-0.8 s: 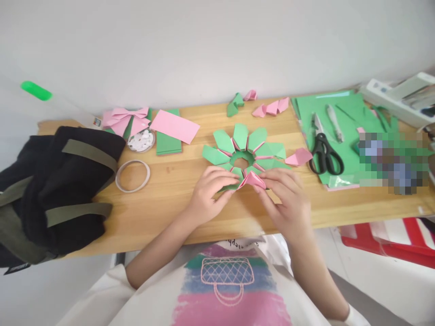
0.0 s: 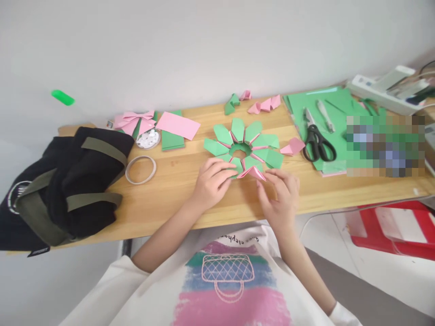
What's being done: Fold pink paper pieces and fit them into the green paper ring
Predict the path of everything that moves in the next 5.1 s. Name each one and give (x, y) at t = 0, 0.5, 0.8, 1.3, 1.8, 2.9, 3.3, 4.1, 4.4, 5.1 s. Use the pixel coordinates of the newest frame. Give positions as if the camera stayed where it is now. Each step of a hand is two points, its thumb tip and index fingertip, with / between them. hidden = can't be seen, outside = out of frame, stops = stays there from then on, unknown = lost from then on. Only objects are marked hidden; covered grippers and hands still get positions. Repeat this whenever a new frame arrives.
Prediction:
green and pink paper ring: (241, 152) (245, 154) (248, 155) (245, 144) (238, 152) (236, 146) (236, 146) (237, 144) stops
left hand: (231, 175)/(239, 175) (232, 176)/(236, 176) (229, 173)/(233, 174) (234, 161)/(239, 161) (236, 161)/(236, 159) (236, 168)/(235, 169) (233, 167)/(235, 167) (233, 162)/(230, 159) (237, 165)/(231, 163) (238, 164)/(232, 161)
right hand: (261, 181)/(260, 175) (258, 180)/(250, 177) (252, 174)/(246, 175) (247, 160)/(246, 165) (248, 160)/(246, 162) (244, 168)/(240, 168) (245, 166)/(241, 167) (247, 157)/(243, 160) (246, 160)/(242, 162) (245, 161)/(242, 165)

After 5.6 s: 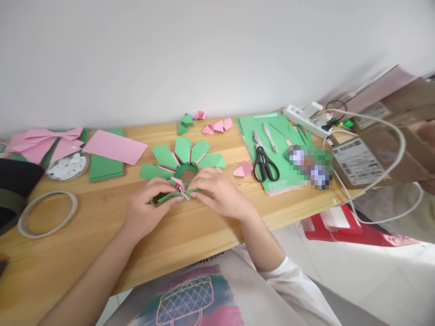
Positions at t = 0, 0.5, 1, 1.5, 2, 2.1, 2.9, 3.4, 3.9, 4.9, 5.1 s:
left hand: (181, 198)/(179, 195) (180, 195)/(179, 194) (179, 195)/(180, 194) (179, 194)/(181, 191) (180, 194)/(181, 191) (180, 194)/(181, 191) (181, 195)/(184, 192) (181, 196)/(183, 192) (184, 199)/(191, 199) (189, 202)/(192, 203) (189, 202)/(192, 204)
right hand: (189, 193)/(186, 197) (189, 193)/(188, 196) (189, 192)/(188, 195) (189, 191)/(188, 194) (190, 193)/(189, 194) (190, 193)/(188, 194) (190, 193)/(190, 195) (184, 197)/(189, 195) (184, 195)/(195, 199) (193, 187)/(198, 200) (194, 188)/(199, 201)

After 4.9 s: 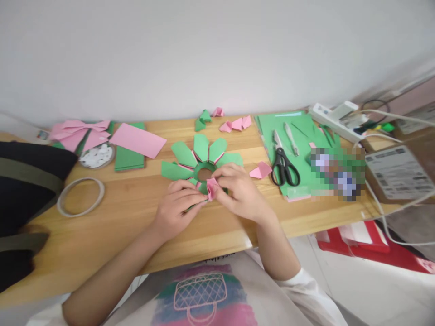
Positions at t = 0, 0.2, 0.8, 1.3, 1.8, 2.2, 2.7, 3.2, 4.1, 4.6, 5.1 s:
left hand: (204, 200)/(208, 201) (204, 200)/(208, 202) (203, 198)/(208, 194) (201, 198)/(208, 192) (200, 198)/(207, 192) (200, 197)/(206, 192) (199, 198)/(206, 191) (201, 198)/(205, 188) (200, 198)/(205, 191) (200, 196)/(205, 188) (194, 188)/(192, 189)
right hand: (209, 185)/(213, 199) (210, 186)/(213, 199) (210, 182)/(214, 195) (217, 176)/(218, 189) (217, 177)/(209, 180) (224, 180)/(206, 179) (216, 181)/(209, 182) (218, 181)/(209, 182) (217, 182)/(209, 185) (215, 180)/(207, 183) (229, 177)/(214, 172)

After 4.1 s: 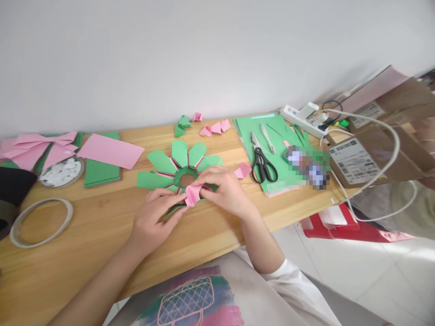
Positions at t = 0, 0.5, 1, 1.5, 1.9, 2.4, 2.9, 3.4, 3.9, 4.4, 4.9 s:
green and pink paper ring: (184, 177) (183, 178) (182, 173) (180, 191) (181, 198) (181, 202) (178, 203) (180, 202) (178, 203) (179, 200) (182, 200)
left hand: (183, 205)/(188, 198) (183, 204)/(188, 195) (176, 196)/(174, 197) (181, 206)/(176, 204) (187, 217)/(182, 213) (189, 221)/(185, 219) (188, 224)/(183, 221) (180, 226)/(179, 223) (178, 216)/(180, 219) (178, 210)/(180, 212) (184, 216)/(184, 216)
right hand: (199, 187)/(191, 191) (198, 185)/(189, 189) (210, 181)/(195, 178) (201, 206)/(193, 206) (191, 215)/(186, 216) (190, 223)/(186, 226) (193, 223)/(176, 212) (188, 223)/(193, 224) (183, 223)/(188, 228) (183, 214)/(190, 222) (184, 219)/(189, 222)

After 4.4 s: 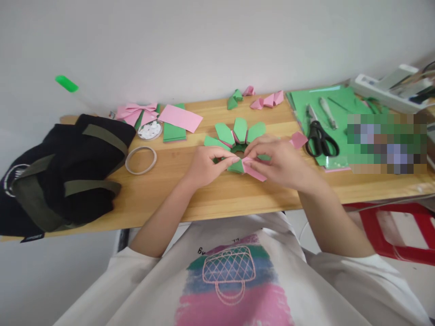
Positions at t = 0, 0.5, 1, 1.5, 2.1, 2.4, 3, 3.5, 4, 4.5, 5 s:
green and pink paper ring: (241, 149) (242, 151) (245, 152) (246, 152) (244, 148) (243, 148) (242, 148) (241, 147) (239, 143) (241, 134) (246, 84)
left hand: (238, 158)/(239, 162) (241, 166)/(241, 167) (239, 165)/(243, 161) (239, 163)/(243, 159) (239, 163)/(240, 155) (242, 165)/(243, 160) (242, 166)/(244, 162) (240, 162)/(242, 156) (243, 157)/(237, 154) (227, 123)/(223, 120) (179, 112)/(178, 109)
right hand: (245, 160)/(249, 169) (244, 165)/(246, 171) (283, 142)/(272, 145) (264, 184)/(252, 162) (261, 164)/(251, 150) (254, 163)/(247, 150) (250, 164)/(242, 157) (248, 161)/(241, 159) (244, 155)/(240, 154) (239, 129)/(238, 130) (248, 54)/(257, 47)

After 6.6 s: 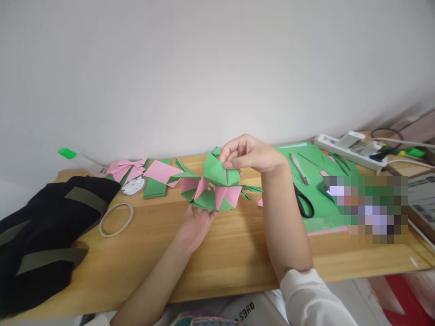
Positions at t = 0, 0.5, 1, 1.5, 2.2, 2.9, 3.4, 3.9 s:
green and pink paper ring: (215, 187) (216, 189) (214, 187) (227, 206) (209, 191) (194, 194) (204, 207) (209, 206)
right hand: (224, 169)/(220, 165) (228, 174)/(225, 169) (221, 160)/(218, 165) (219, 165)/(215, 167) (272, 97)/(266, 108) (212, 198)/(212, 182) (229, 221)/(224, 223) (290, 224)/(288, 204)

